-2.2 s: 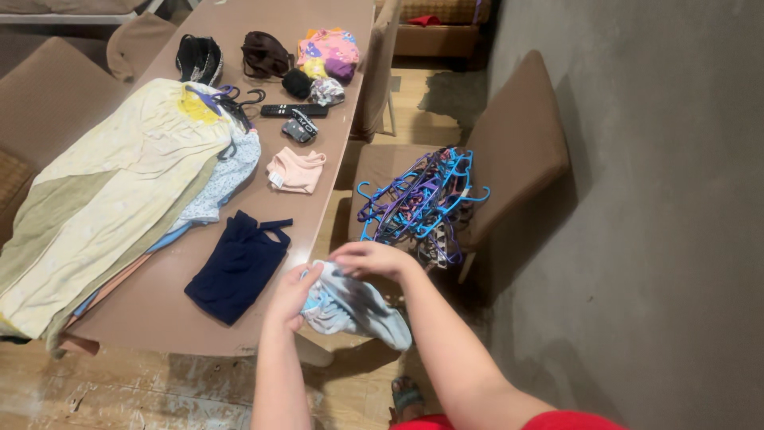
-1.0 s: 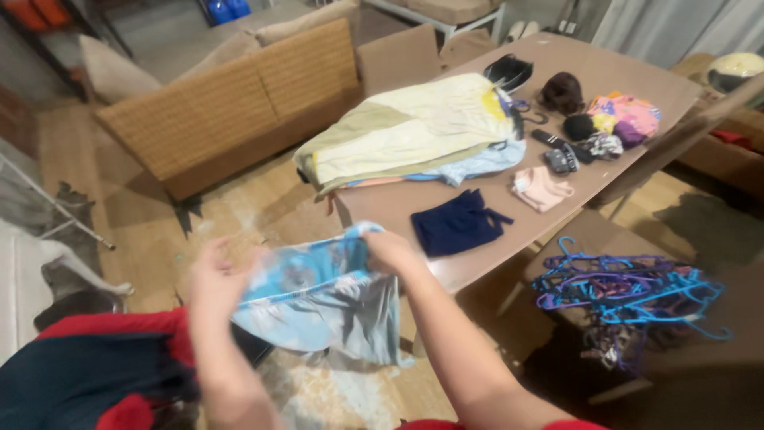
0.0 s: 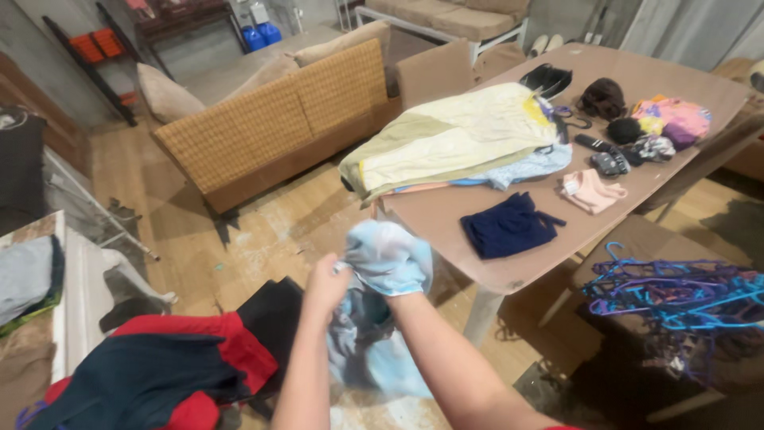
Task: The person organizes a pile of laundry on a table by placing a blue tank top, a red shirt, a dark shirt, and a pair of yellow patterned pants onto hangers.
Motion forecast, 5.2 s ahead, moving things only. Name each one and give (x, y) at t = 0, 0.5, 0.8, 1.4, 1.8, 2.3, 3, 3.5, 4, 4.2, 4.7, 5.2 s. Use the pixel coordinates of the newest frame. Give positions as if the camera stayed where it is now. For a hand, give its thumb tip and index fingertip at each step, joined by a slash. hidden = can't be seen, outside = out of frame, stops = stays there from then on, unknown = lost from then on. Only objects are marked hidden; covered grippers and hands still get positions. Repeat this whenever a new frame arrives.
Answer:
light blue patterned pants: (380, 287) (369, 273) (379, 307) (343, 279) (318, 315) (335, 353) (356, 268) (371, 280) (384, 266) (364, 249) (377, 283) (335, 313)
left hand: (348, 268)/(344, 266) (367, 288)/(350, 256) (365, 288)/(375, 277) (275, 325)/(291, 325) (320, 289)/(313, 260) (308, 251)/(308, 257) (380, 306)/(384, 298) (402, 328)/(417, 323) (373, 254)/(368, 258) (412, 271)/(405, 280) (335, 238)/(344, 236) (287, 266)/(291, 270)
right hand: (356, 249)/(351, 242) (337, 246)/(333, 237) (331, 278)/(329, 267) (378, 178)/(394, 155) (325, 268)/(321, 261) (312, 281)/(306, 284) (311, 273)/(314, 273) (340, 253)/(342, 251) (340, 239)/(340, 233) (333, 273)/(330, 266) (325, 279)/(320, 267) (381, 201)/(385, 192)

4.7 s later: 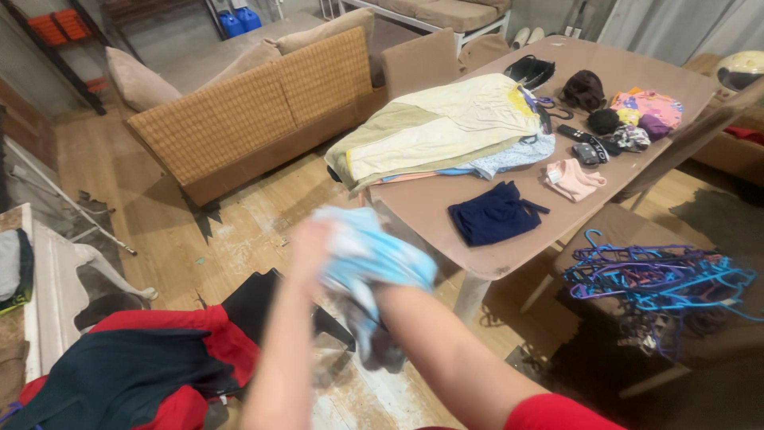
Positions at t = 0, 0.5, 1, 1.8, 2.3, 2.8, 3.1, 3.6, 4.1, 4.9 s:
light blue patterned pants: (370, 269) (328, 300) (331, 306) (318, 275) (327, 273) (319, 261) (314, 256) (312, 246) (317, 227) (340, 236)
left hand: (328, 224)/(337, 222) (278, 254)/(282, 258) (313, 242)/(305, 217) (294, 279)/(298, 274) (233, 257)/(219, 242) (211, 188)/(225, 190) (230, 232)/(205, 239) (213, 228)/(198, 225) (260, 172)/(198, 145) (323, 191)/(294, 142)
right hand: (317, 266)/(312, 254) (373, 186)/(378, 178) (318, 238)/(308, 222) (352, 192)/(349, 191) (382, 227)/(386, 215) (389, 235)/(393, 209) (411, 181)/(409, 177) (409, 162)/(393, 147) (373, 141)/(375, 127) (331, 154)/(327, 146)

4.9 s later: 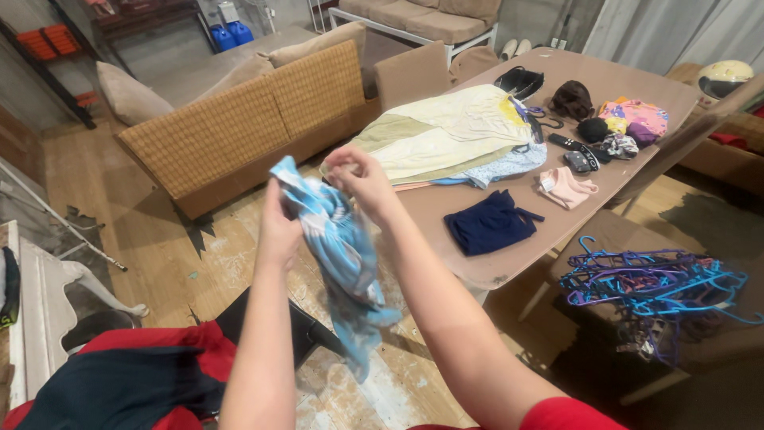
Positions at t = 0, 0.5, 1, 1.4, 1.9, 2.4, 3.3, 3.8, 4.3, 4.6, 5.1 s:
light blue patterned pants: (340, 257) (316, 256) (326, 308) (325, 302) (332, 261) (313, 261) (241, 231) (355, 297) (320, 264) (307, 258) (338, 277)
left hand: (322, 212)/(293, 163) (284, 212)/(243, 167) (290, 245)/(280, 212) (303, 265)/(310, 246) (275, 214)/(288, 200) (227, 210)/(236, 190) (114, 192)/(95, 150) (254, 254)/(314, 242) (258, 227)/(280, 233) (236, 224)/(257, 221) (276, 246)/(271, 219)
right hand: (330, 174)/(326, 166) (315, 217)/(318, 219) (336, 264)/(335, 252) (347, 225)/(350, 213) (368, 267)/(372, 266) (362, 248)/(341, 251) (377, 230)/(347, 223) (395, 197)/(370, 201) (361, 201)/(352, 205) (330, 212)/(324, 210) (357, 199)/(366, 201)

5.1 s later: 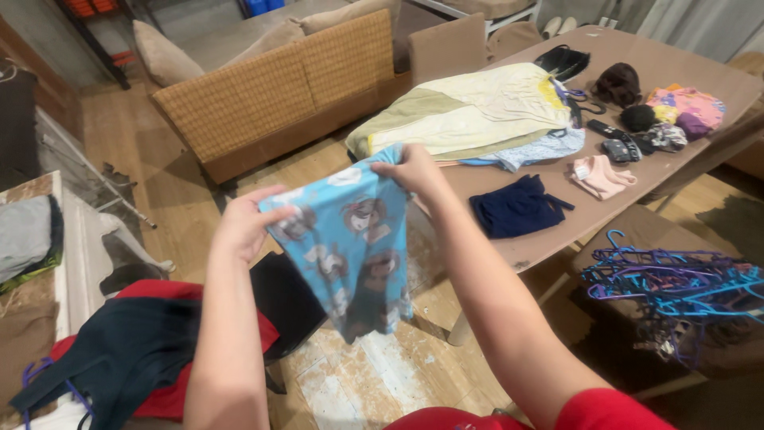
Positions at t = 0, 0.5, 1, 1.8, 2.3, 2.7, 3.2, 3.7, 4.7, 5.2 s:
light blue patterned pants: (352, 245) (439, 162) (530, 97) (510, 213) (495, 215) (499, 202) (476, 160) (493, 165) (508, 220) (508, 220)
folded navy garment: (517, 209) (517, 209) (517, 209) (517, 209) (517, 209) (517, 209) (492, 217) (584, 198) (490, 206) (499, 204)
left hand: (292, 211)/(288, 185) (394, 105)/(390, 99) (500, 18)/(498, 19) (496, 234)/(493, 229) (482, 227)/(456, 231) (484, 202)/(479, 201) (473, 144)/(472, 141) (485, 168)/(482, 159) (448, 210)/(445, 209) (479, 147)/(477, 147)
right hand: (373, 168)/(382, 171) (535, 85)/(522, 92) (670, 10)/(651, 17) (577, 206)/(572, 210) (539, 213)/(560, 214) (545, 199)/(545, 203) (515, 221)/(539, 221) (611, 180)/(617, 172) (510, 226)/(512, 234) (534, 128)/(535, 134)

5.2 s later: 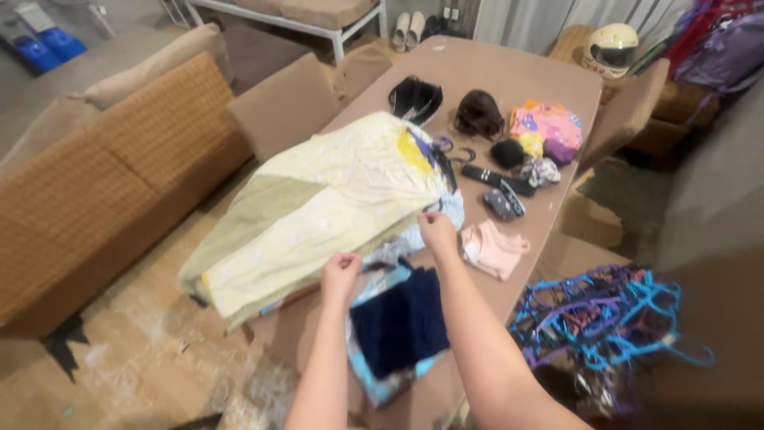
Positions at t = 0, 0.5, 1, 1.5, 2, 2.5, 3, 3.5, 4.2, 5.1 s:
yellow patterned pants: (334, 209) (333, 199) (297, 194) outside outside outside outside outside (380, 403) (554, 399)
purple hanger: (429, 148) (424, 153) (296, 124) outside outside outside outside (111, 342) (383, 241) hidden
left hand: (357, 257)/(356, 256) (367, 230)/(362, 229) (291, 229)/(291, 231) (32, 392)/(70, 350) outside outside outside outside (389, 379)/(391, 369) (534, 348)/(539, 344)
right hand: (419, 217)/(423, 219) (420, 193)/(436, 194) (328, 175)/(321, 172) (120, 353)/(98, 365) (104, 425)/(95, 413) outside outside (178, 401)/(173, 411) (399, 299)/(391, 298) (575, 333)/(569, 337)

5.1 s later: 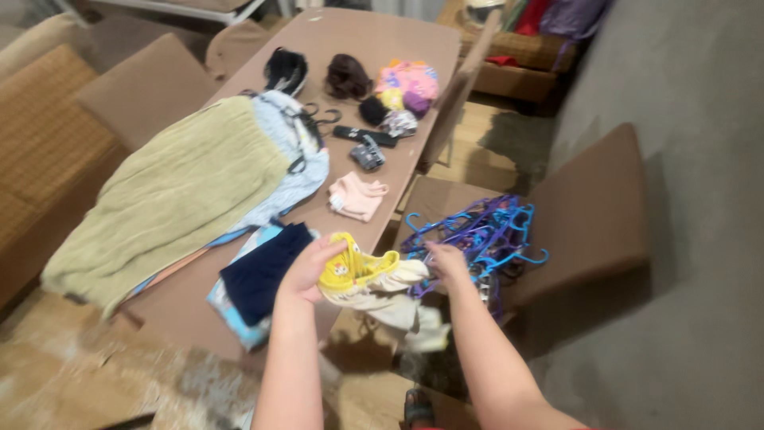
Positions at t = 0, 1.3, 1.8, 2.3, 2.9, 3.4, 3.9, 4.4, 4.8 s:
yellow patterned pants: (372, 284) outside outside outside outside outside outside outside outside
left hand: (345, 246)/(351, 243) outside outside outside outside outside outside outside outside
right hand: (426, 241)/(425, 247) outside outside outside outside outside outside outside outside

